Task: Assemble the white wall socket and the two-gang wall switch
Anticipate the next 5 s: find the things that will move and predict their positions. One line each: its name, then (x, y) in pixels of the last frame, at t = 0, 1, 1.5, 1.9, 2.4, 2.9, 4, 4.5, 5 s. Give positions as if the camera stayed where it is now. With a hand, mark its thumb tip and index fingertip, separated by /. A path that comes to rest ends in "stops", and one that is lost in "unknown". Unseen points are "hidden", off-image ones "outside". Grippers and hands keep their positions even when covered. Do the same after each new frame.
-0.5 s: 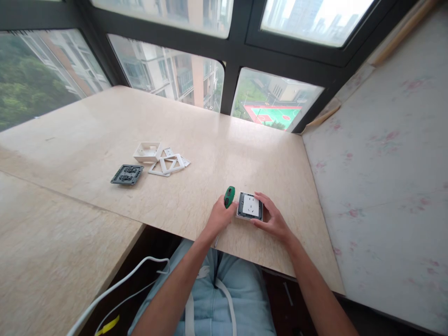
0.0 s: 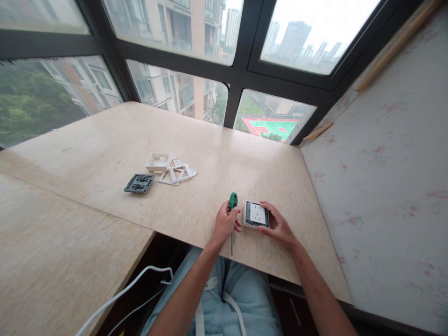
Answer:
green-handled screwdriver: (233, 209) (226, 199) (222, 193) (220, 194) (214, 198) stops
white socket cover frame: (181, 173) (181, 173) (181, 173) (181, 173) (181, 173) (179, 174) (268, 204) (293, 227) (279, 213)
left hand: (238, 207)/(237, 204) (227, 200)/(225, 190) (219, 197)/(220, 192) (221, 202)/(226, 199) (232, 213)/(236, 213) unknown
right hand: (258, 227)/(260, 207) (258, 227)/(260, 208) (259, 226)/(260, 207) (271, 205)/(270, 194) (194, 174)/(192, 174) (186, 181)/(185, 182) (272, 217)/(269, 213) (284, 225)/(278, 223) (274, 218)/(268, 214)

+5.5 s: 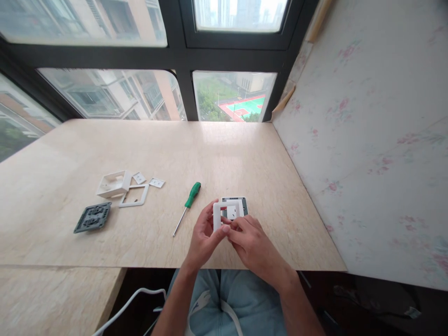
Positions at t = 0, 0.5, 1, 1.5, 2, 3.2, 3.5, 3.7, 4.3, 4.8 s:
white socket cover frame: (228, 216) (230, 209) (235, 210) stops
left hand: (226, 226)/(219, 201) (223, 208)/(214, 192) (231, 207)/(223, 192) (235, 225)/(224, 193) (234, 225)/(225, 195) (235, 225)/(226, 196) (235, 225)/(226, 195) (234, 225)/(226, 195) (236, 225)/(225, 197) (239, 226)/(223, 198)
right hand: (229, 234)/(218, 231) (239, 226)/(241, 198) (242, 226)/(246, 193) (242, 224)/(244, 191) (242, 225)/(241, 197) (243, 223)/(241, 200) (242, 223)/(240, 201) (241, 223)/(239, 201) (242, 223)/(242, 199) (243, 225)/(246, 197)

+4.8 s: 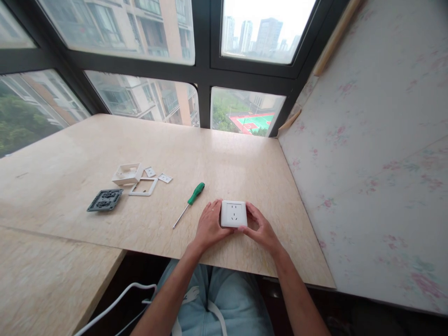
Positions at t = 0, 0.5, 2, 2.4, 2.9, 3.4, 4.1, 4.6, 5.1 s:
white socket cover frame: (234, 214) (236, 217) (239, 225) (239, 222) (239, 222) (240, 222) (241, 222) (241, 214) (239, 216)
left hand: (235, 229)/(224, 200) (235, 231)/(225, 201) (233, 229)/(231, 213) (233, 223)/(229, 206) (232, 221)/(232, 209) (234, 214)/(233, 207) (236, 210)/(236, 210) (233, 199)/(232, 204) (237, 202)/(235, 204)
right hand: (240, 227)/(245, 202) (242, 229)/(249, 201) (248, 230)/(250, 217) (248, 221)/(247, 208) (249, 221)/(249, 212) (250, 215)/(250, 208) (250, 211)/(250, 208) (251, 208)/(248, 199) (242, 223)/(245, 201)

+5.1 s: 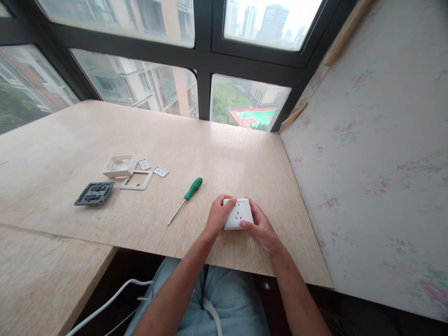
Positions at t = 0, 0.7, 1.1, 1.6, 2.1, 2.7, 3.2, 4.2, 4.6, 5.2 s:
white wall socket body: (238, 214) (239, 220) (243, 222) (247, 217) (254, 212) (266, 233) (265, 235) (266, 235) (264, 234) (264, 228)
white socket cover frame: (238, 214) (239, 222) (243, 224) (250, 218) (255, 211) (266, 233) (265, 235) (266, 235) (264, 234) (264, 228)
left hand: (236, 199)/(234, 202) (239, 207)/(235, 204) (242, 211)/(238, 206) (236, 208)/(235, 197) (255, 233)/(242, 200) (262, 250)/(257, 211) (261, 250)/(258, 215) (261, 230)/(257, 216) (261, 229)/(256, 216) (258, 221)/(252, 210)
right hand: (241, 222)/(244, 199) (247, 210)/(246, 201) (247, 209)/(248, 208) (263, 203)/(254, 202) (261, 206)/(260, 200) (264, 218)/(267, 217) (258, 218)/(269, 220) (274, 216)/(270, 221) (274, 214)/(268, 220) (279, 217)/(269, 212)

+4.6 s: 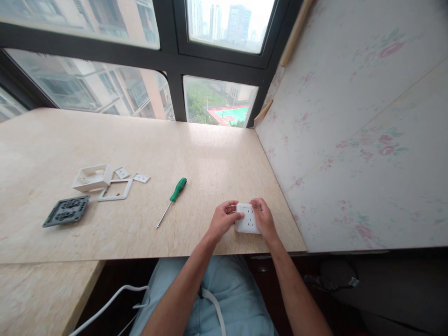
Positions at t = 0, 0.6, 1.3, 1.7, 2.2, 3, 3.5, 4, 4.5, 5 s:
white wall socket body: (248, 218) (247, 213) (246, 211) (253, 210) (268, 210) stops
white socket cover frame: (248, 218) (247, 213) (246, 211) (253, 210) (268, 210) stops
left hand: (245, 215)/(240, 204) (241, 208)/(236, 200) (240, 205)/(234, 200) (246, 203)/(240, 199) (263, 203)/(258, 199) (262, 208)/(257, 196) (265, 212)/(257, 199) (265, 212)/(258, 199) (265, 215)/(257, 200) (266, 223)/(259, 200)
right hand: (253, 200)/(250, 206) (258, 202)/(251, 200) (259, 203)/(252, 198) (256, 218)/(262, 203) (273, 215)/(275, 204) (272, 216)/(276, 202) (270, 212)/(274, 199) (270, 212)/(273, 199) (270, 211)/(273, 200) (279, 209)/(278, 201)

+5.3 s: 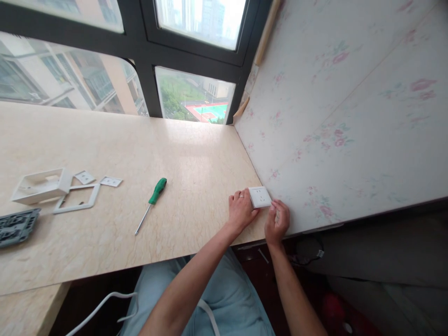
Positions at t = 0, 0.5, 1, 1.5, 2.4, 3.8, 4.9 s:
open white mounting box: (42, 186) (42, 186) (42, 186) (42, 186) (39, 183) (199, 209) (198, 209)
left hand: (257, 208)/(249, 190) (257, 206)/(251, 186) (192, 222)/(194, 211) (31, 253)/(14, 248) (60, 192)/outside (199, 222)/(185, 204) (177, 211)/(181, 207)
right hand: (272, 207)/(269, 201) (262, 210)/(256, 211) (252, 213)/(249, 216) (221, 215)/(222, 220) (219, 215)/(218, 220) (216, 209)/(213, 210) (221, 207)/(220, 208)

